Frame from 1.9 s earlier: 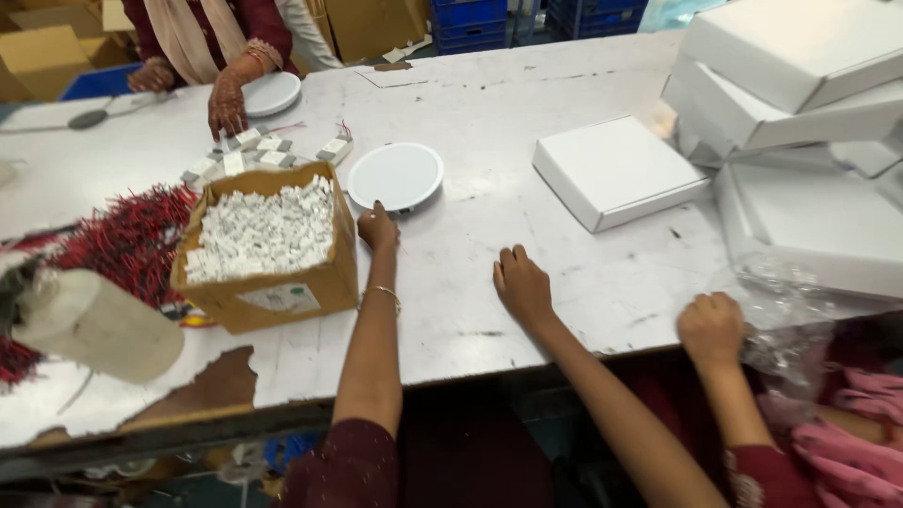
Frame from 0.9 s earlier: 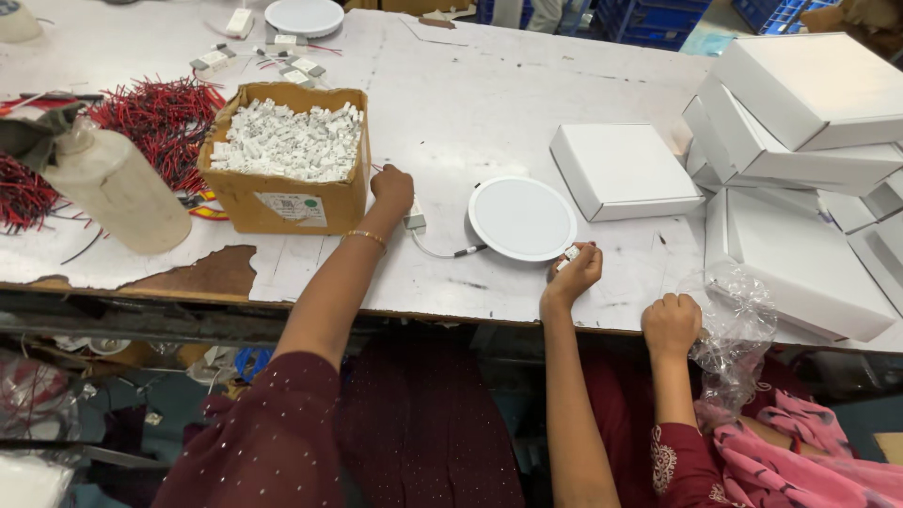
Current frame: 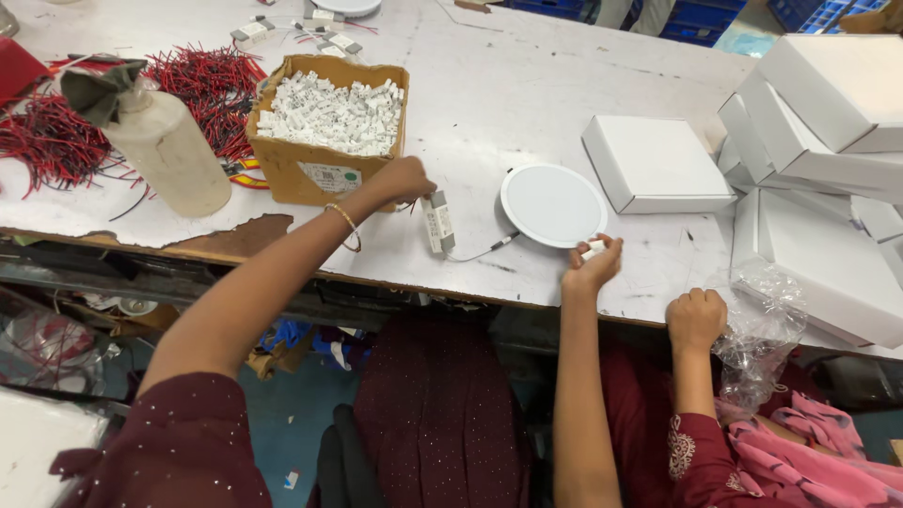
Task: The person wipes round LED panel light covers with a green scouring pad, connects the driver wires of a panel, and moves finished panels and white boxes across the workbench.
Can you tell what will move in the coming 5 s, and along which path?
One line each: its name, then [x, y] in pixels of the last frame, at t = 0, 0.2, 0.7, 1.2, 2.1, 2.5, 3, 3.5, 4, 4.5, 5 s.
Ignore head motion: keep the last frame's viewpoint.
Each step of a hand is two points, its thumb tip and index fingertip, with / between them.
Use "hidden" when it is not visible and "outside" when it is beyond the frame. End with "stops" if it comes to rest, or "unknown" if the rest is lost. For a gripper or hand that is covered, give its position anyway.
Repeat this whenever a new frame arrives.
white LED driver with wires: [437, 223] [439, 227] [434, 230] [434, 230] [463, 271] [477, 318] [496, 335] stops
small white wire connector: [593, 250] [547, 219] hidden hidden [509, 422] [563, 350] [566, 371] [574, 372] [572, 378] [566, 380] [561, 374]
left hand: [436, 192]/[421, 198] [437, 174]/[422, 165] [416, 293]/[434, 289] [292, 44]/[272, 47] [465, 237]/[486, 229] [514, 357]/[533, 343] [519, 371]/[523, 365] [526, 382]/[530, 378] [526, 388]/[526, 382] [526, 390]/[526, 384] [531, 387]/[539, 374]
right hand: [616, 230]/[602, 232] [552, 201]/[551, 192] [434, 329]/[407, 277] [513, 422]/[502, 387] [497, 427]/[483, 425] [552, 364]/[546, 357] [568, 370]/[544, 369] [572, 403]/[571, 380] [575, 413]/[574, 391] [567, 416]/[567, 393] [568, 406]/[560, 389]

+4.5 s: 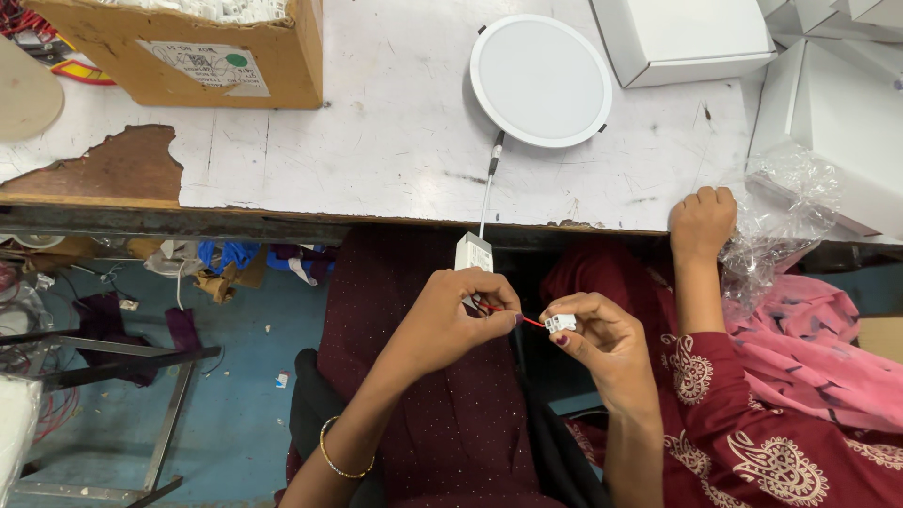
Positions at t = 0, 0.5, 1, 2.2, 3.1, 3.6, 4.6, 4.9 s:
white LED driver with wires: [474, 255] [479, 256] [487, 256] [475, 254] [459, 242] stops
small white wire connector: [560, 323] [557, 314] [564, 314] [551, 305] [429, 240] stops
green scouring pad: outside outside outside outside outside outside [301, 229] [365, 218]
left hand: [511, 322]/[510, 313] [516, 319]/[525, 301] [516, 301]/[523, 294] [525, 321]/[515, 314] [200, 213]/[158, 182] outside [294, 253]/[297, 214] [109, 124]/[7, 96]
right hand: [554, 337]/[555, 313] [557, 330]/[547, 309] [569, 320]/[552, 308] [546, 317]/[540, 305] [444, 330]/[438, 324] [430, 349]/[407, 323] [352, 243]/[341, 220] [381, 224]/[382, 208]

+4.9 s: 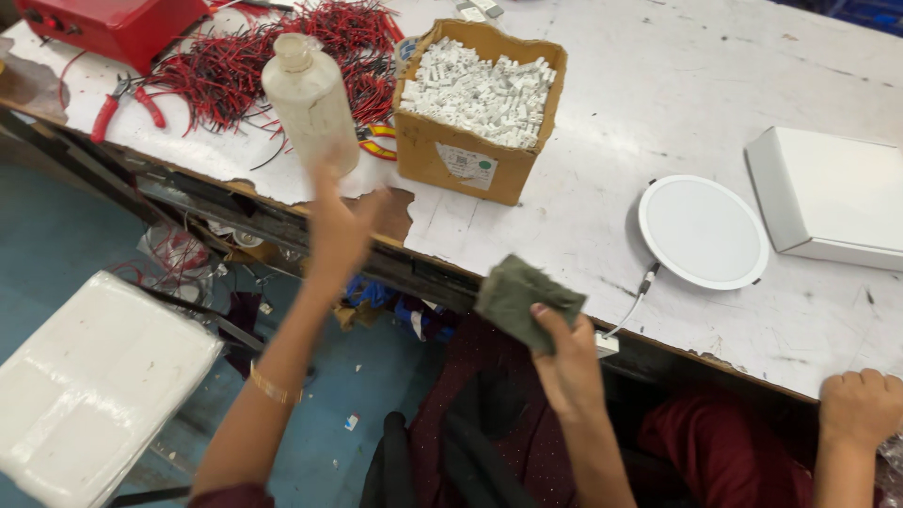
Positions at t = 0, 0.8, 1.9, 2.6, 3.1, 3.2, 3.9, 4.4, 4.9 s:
round white LED panel light: [703, 231] [703, 231] [703, 231] [703, 231] [703, 231] [703, 231] [688, 232] [583, 247] [559, 253]
green scouring pad: [528, 301] [538, 296] [546, 317] [532, 300] [697, 272] [761, 250] [680, 237] [582, 258] [578, 275]
translucent plastic bottle: [310, 109] [370, 163] [478, 234] [459, 232] [311, 161] [295, 153] [312, 128] hidden hidden
left hand: [387, 189]/[345, 161] [389, 203]/[326, 124] [458, 241]/[532, 236] [435, 263]/[439, 190] [353, 193]/[261, 155] [339, 184]/[247, 153] [358, 171]/[277, 129] [474, 238]/[463, 222] [514, 202]/[543, 202]
right hand: [538, 309]/[537, 296] [576, 293]/[552, 281] [591, 300]/[563, 288] [580, 290]/[546, 279] [754, 274]/[729, 256] [789, 249]/[763, 233] [691, 216]/[735, 209] [593, 237]/[635, 216] [583, 251]/[622, 216]

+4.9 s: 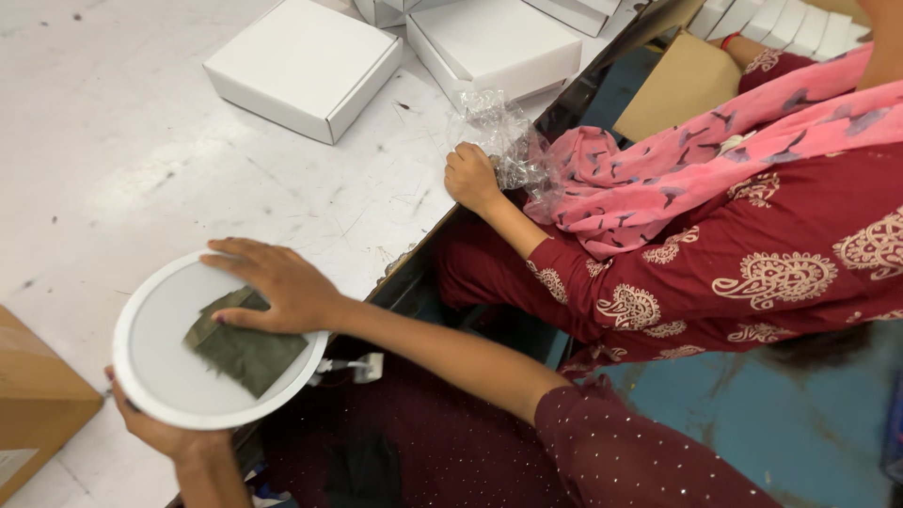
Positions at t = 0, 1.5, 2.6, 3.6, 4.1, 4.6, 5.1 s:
round white LED panel light: [219, 340] [251, 320] [259, 301] [249, 312] [255, 314] [259, 310] [268, 305]
green scouring pad: [247, 341] [302, 302] hidden [308, 281] [307, 280] [276, 351] [273, 346]
left hand: [100, 380]/[136, 332] [146, 354]/[174, 304] [154, 350]/[170, 306] [183, 348]/[169, 298] [181, 348]/[177, 297] [177, 344]/[177, 302] [164, 341]/[180, 304]
right hand: [220, 324]/[205, 258] [272, 299]/[274, 241] [135, 347]/[103, 316] [276, 267]/[275, 221] [275, 259]/[282, 207] [240, 375]/[224, 318] [241, 370]/[218, 317]

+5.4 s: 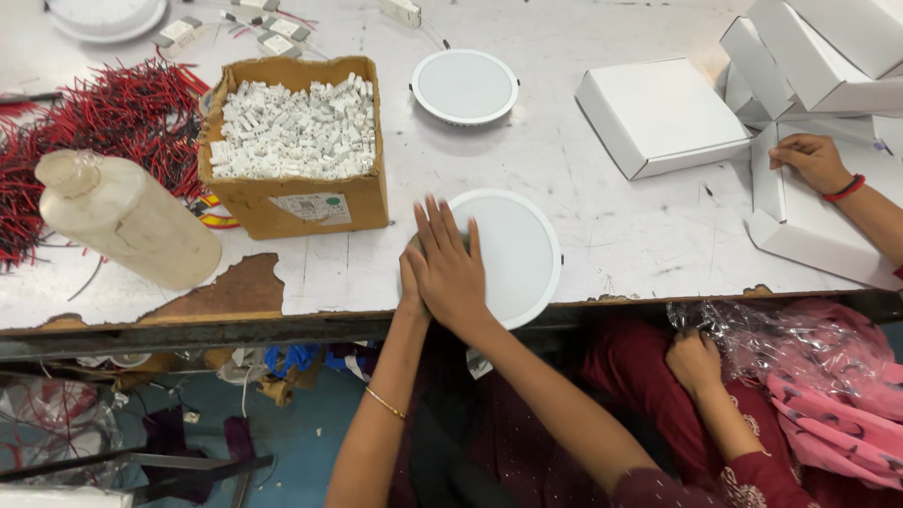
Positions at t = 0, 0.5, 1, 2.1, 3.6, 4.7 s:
green scouring pad: [483, 287] [489, 294] [495, 300] [492, 230] hidden [538, 229]
left hand: [416, 231]/[437, 218] [414, 227]/[436, 212] [430, 223]/[454, 210] [446, 234]/[455, 214] [425, 236]/[448, 211] [450, 250]/[457, 209]
right hand: [413, 256]/[423, 209] [411, 219]/[412, 183] [464, 295]/[491, 254] [480, 187]/[485, 172] [437, 189]/[438, 162] [529, 206]/[544, 195]

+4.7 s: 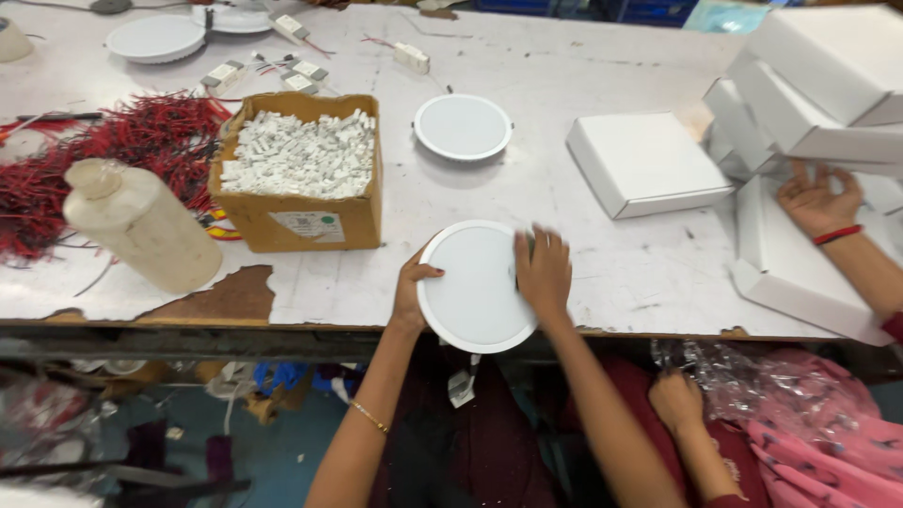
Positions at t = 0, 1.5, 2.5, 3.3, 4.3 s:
round white LED panel light: [481, 286] [672, 101] [557, 220] [683, 313] hidden
white LED driver with wires: [460, 388] [608, 238] [615, 209] [656, 231] [656, 231]
green scouring pad: [525, 261] [624, 297] [669, 437] [580, 365] [44, 151]
round white LED panel light: [463, 127] [463, 127] [463, 127] [463, 129] [453, 249]
left hand: [438, 275]/[448, 237] [579, 118]/[593, 91] [529, 212]/[511, 188] [455, 144]/[461, 154] [407, 240]/[405, 247]
right hand: [516, 238]/[532, 230] [632, 260]/[609, 246] [634, 243]/[609, 243] [664, 321]/[621, 308] [28, 147]/[23, 129]

